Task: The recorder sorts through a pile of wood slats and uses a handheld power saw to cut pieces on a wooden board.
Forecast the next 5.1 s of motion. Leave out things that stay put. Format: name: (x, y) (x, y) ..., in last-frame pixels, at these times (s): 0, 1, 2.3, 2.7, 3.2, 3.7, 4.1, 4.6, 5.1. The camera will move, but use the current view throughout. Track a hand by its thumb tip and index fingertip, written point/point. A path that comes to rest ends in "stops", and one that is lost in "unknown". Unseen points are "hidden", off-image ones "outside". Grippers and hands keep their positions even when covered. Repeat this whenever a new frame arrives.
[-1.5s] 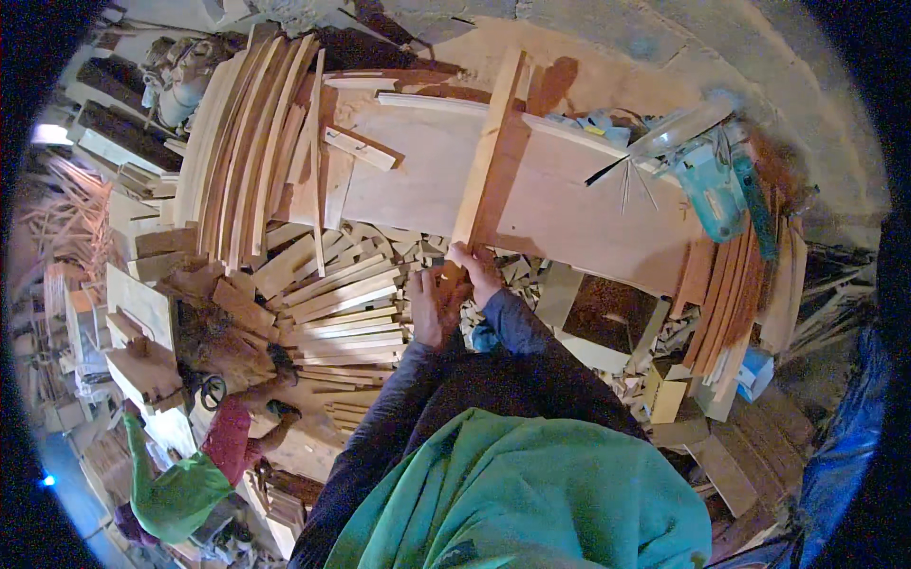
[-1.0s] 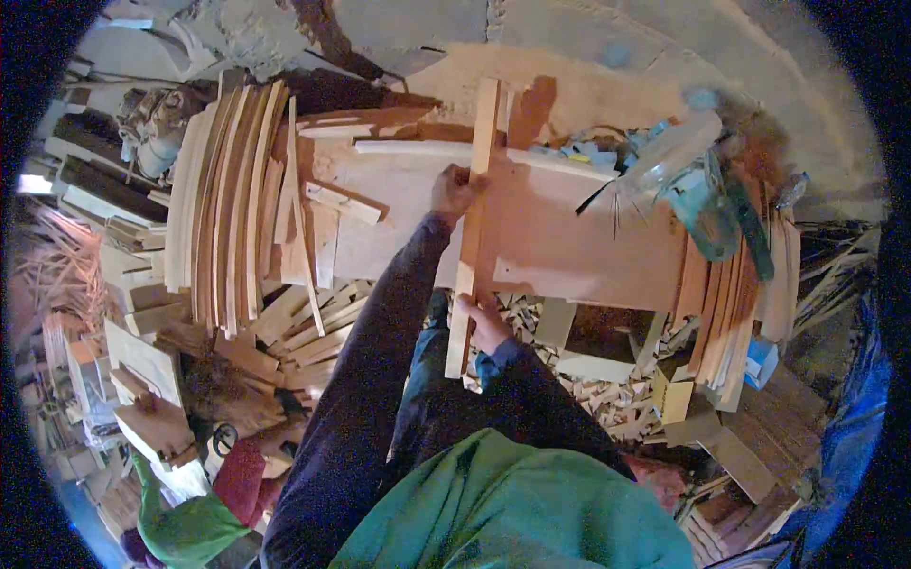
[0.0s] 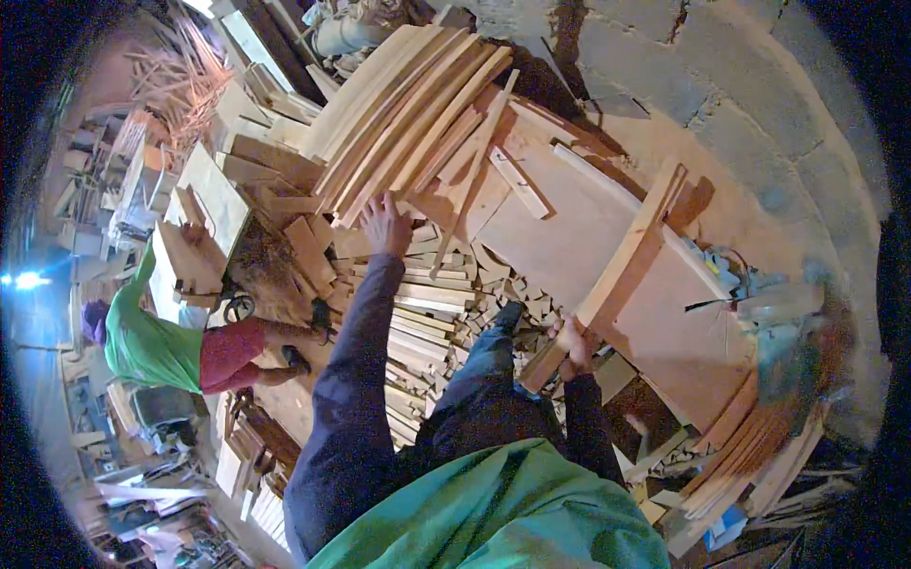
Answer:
long wood slat: (424, 135) (559, 233) (564, 227) (571, 250) (571, 250) (571, 250) (585, 211) (572, 230) (622, 253)
left hand: (404, 212)/(388, 193) (497, 302)/(511, 312) (520, 306)/(511, 302) (497, 303)/(495, 302) (504, 232)/(505, 227) (515, 286)/(513, 281) (565, 224)/(561, 214) (549, 228)/(563, 230) (591, 268)/(593, 247)

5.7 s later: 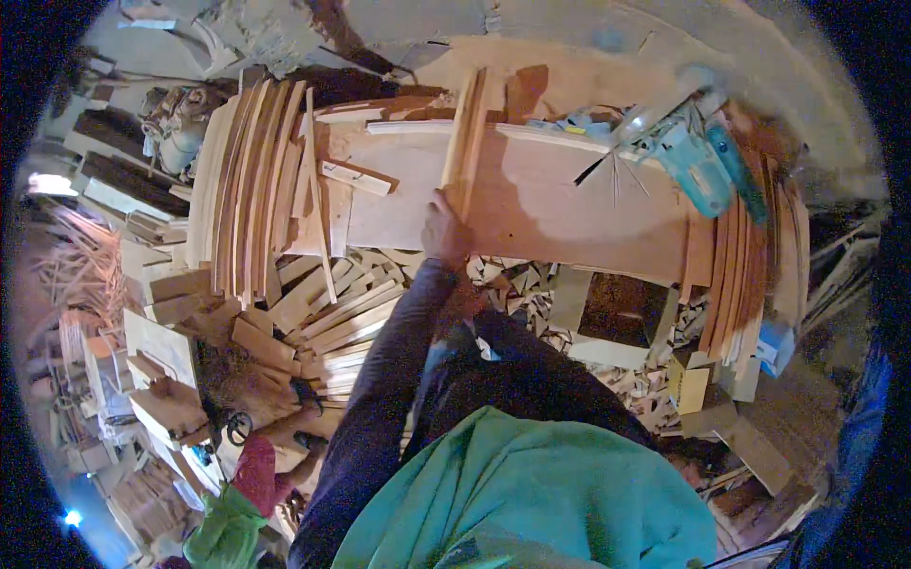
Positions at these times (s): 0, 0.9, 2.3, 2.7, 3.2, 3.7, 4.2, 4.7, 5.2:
bundle of wood slats: (465, 178) (506, 146) (507, 139) (506, 141) (501, 142) (494, 141) (498, 141) (470, 146) (465, 137)
short wood stick: (688, 260) (688, 260) (678, 246) (625, 212) (613, 196) (593, 190) (591, 190) (600, 183) (583, 185)
left hand: (461, 216)/(439, 196) (454, 168)/(472, 143) (451, 143)/(460, 117) (454, 147)/(466, 115) (463, 149)/(477, 119) (461, 150)/(475, 119) (471, 151)/(484, 124) (333, 144)/(327, 139) (335, 139)/(329, 134)
right hand: (425, 301)/(428, 275) (598, 186)/(608, 179) (666, 256)/(677, 257) (603, 224)/(623, 215) (594, 209)/(606, 205) (574, 205)/(588, 200) (566, 204)/(577, 201) (568, 207)/(583, 199) (562, 200)/(583, 194)

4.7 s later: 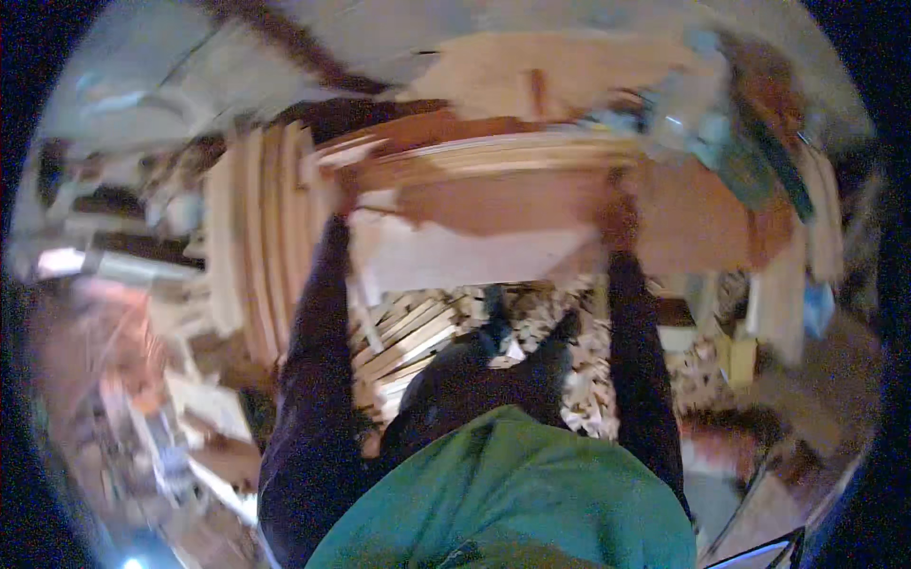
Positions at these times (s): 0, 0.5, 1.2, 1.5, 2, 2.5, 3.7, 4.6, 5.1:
bundle of wood slats: (487, 156) (478, 145) (479, 143) (479, 142) (487, 154) (514, 156) (507, 145) stops
short wood stick: (631, 178) (619, 185) (619, 183) (617, 185) (622, 185) (657, 218) (740, 269) stops
left hand: (342, 182)/(335, 178) (343, 174)/(336, 170) (345, 174)/(341, 169) (342, 168)/(336, 169) (341, 174)/(332, 171) (542, 174)/(541, 129) (516, 160)/(533, 121) (544, 159)/(536, 121) (532, 161)/(532, 123)
right hand: (602, 208)/(616, 197) (595, 204)/(615, 193) (593, 204)/(614, 192) (593, 202)/(617, 190) (587, 203)/(610, 190) (625, 229)/(641, 232) (770, 169)/(797, 142) (743, 164)/(766, 134) (748, 136)/(749, 121)

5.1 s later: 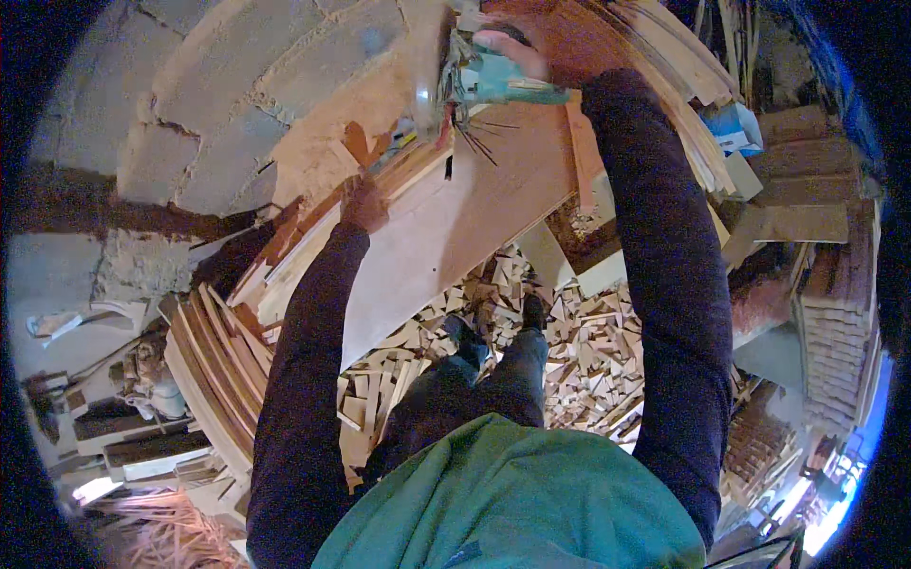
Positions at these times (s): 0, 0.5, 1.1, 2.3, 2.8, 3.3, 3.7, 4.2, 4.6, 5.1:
bundle of wood slats: (356, 202) (355, 205) (353, 207) (353, 205) (354, 209) (359, 222) (370, 239) (410, 304) (459, 294) (664, 153)
teal power saw: (491, 71) (492, 71) (502, 96) (496, 63) (499, 60) (506, 25) stops
left hand: (383, 203)/(363, 174) (385, 201)/(365, 173) (389, 198)/(368, 170) (331, 251)/(300, 232) (299, 299)/(279, 273) (298, 331)/(280, 307) (306, 357)/(292, 327) (377, 415)/(368, 400) (437, 414)/(421, 395) (608, 285)/(596, 248)
right hand: (478, 47)/(481, 33) (495, 50)/(494, 29) (483, 137)/(517, 107) (542, 44)/(503, 11) (538, 37)/(501, 6) outside outside (606, 79)/(611, 69) (569, 250)/(576, 255) (615, 191)/(622, 185)

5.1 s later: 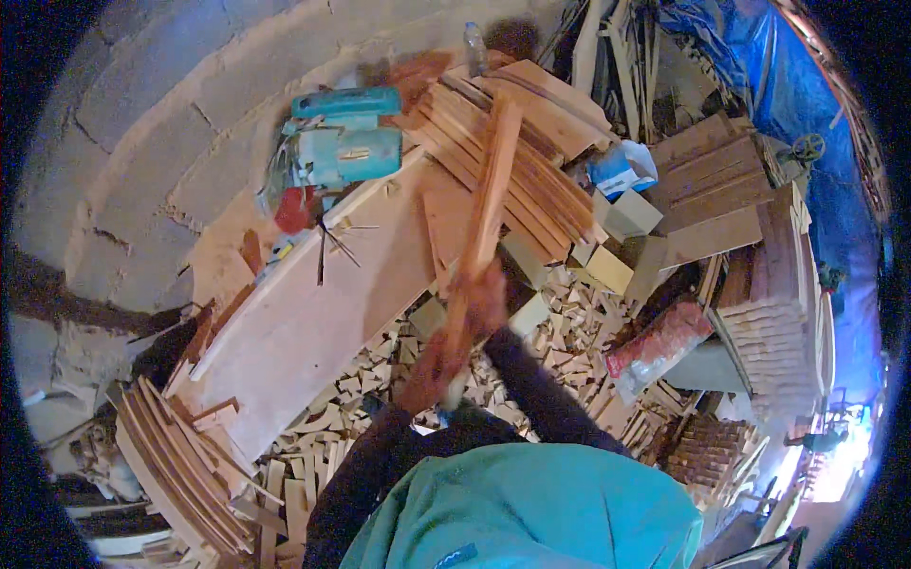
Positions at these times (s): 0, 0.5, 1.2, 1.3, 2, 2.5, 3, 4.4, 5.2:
bundle of wood slats: (480, 242) (531, 148) (510, 155) (510, 155) (510, 155) hidden hidden hidden hidden
short wood stick: (434, 242) (434, 242) (437, 251) (435, 245) (413, 230) (450, 216) stops
bundle of wood slats: hidden hidden hidden hidden hidden hidden (169, 491) (162, 490) (238, 374)
left hand: (462, 364)/(449, 332) (382, 422)/(372, 407) (383, 417)/(370, 404) (382, 418)/(371, 404) (380, 437)/(369, 427) (359, 438)/(346, 426) (235, 497)/(224, 501) (207, 522)/(204, 528) (293, 442)/(287, 441)
right hand: (463, 276)/(472, 268) (545, 169)/(552, 146) (445, 285)/(434, 267) (437, 289)/(431, 270) (442, 261)/(442, 257) (487, 243)/(489, 237) (480, 296)/(484, 288) (379, 369)/(378, 365) (290, 424)/(285, 405)

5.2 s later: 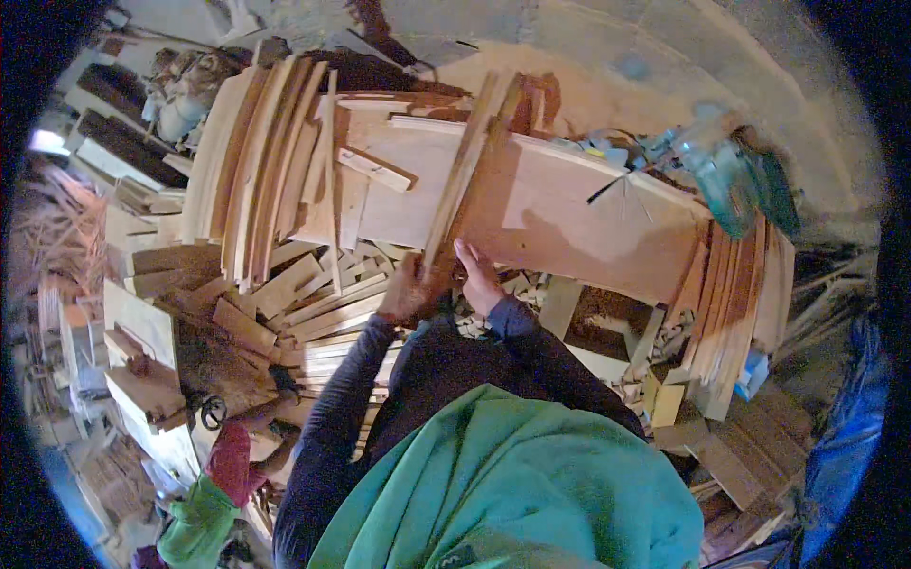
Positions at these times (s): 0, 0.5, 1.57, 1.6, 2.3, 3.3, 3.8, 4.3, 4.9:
bundle of wood slats: (467, 174) (483, 189) (495, 190) (495, 189) (496, 187) (491, 194) (500, 196) (499, 190) (500, 185)
long wood slat: hidden hidden (254, 147) (254, 147) (251, 136) (360, 149) (434, 169) (426, 186) (432, 189)
left hand: (435, 271)/(424, 260) (455, 285)/(450, 276) (247, 238)/(239, 234) (246, 236)/(238, 233) (249, 210)/(234, 205) (341, 245)/(341, 245) (422, 266)/(413, 251) (439, 190)/(432, 157) (463, 146)/(447, 107)
right hand: (453, 257)/(462, 237) (485, 280)/(475, 256) (494, 263)/(484, 260) (495, 262)/(485, 261) (498, 263)/(485, 263) (487, 264)/(477, 263) (496, 262)/(485, 262) (498, 271)/(487, 271) (493, 276)/(482, 278)

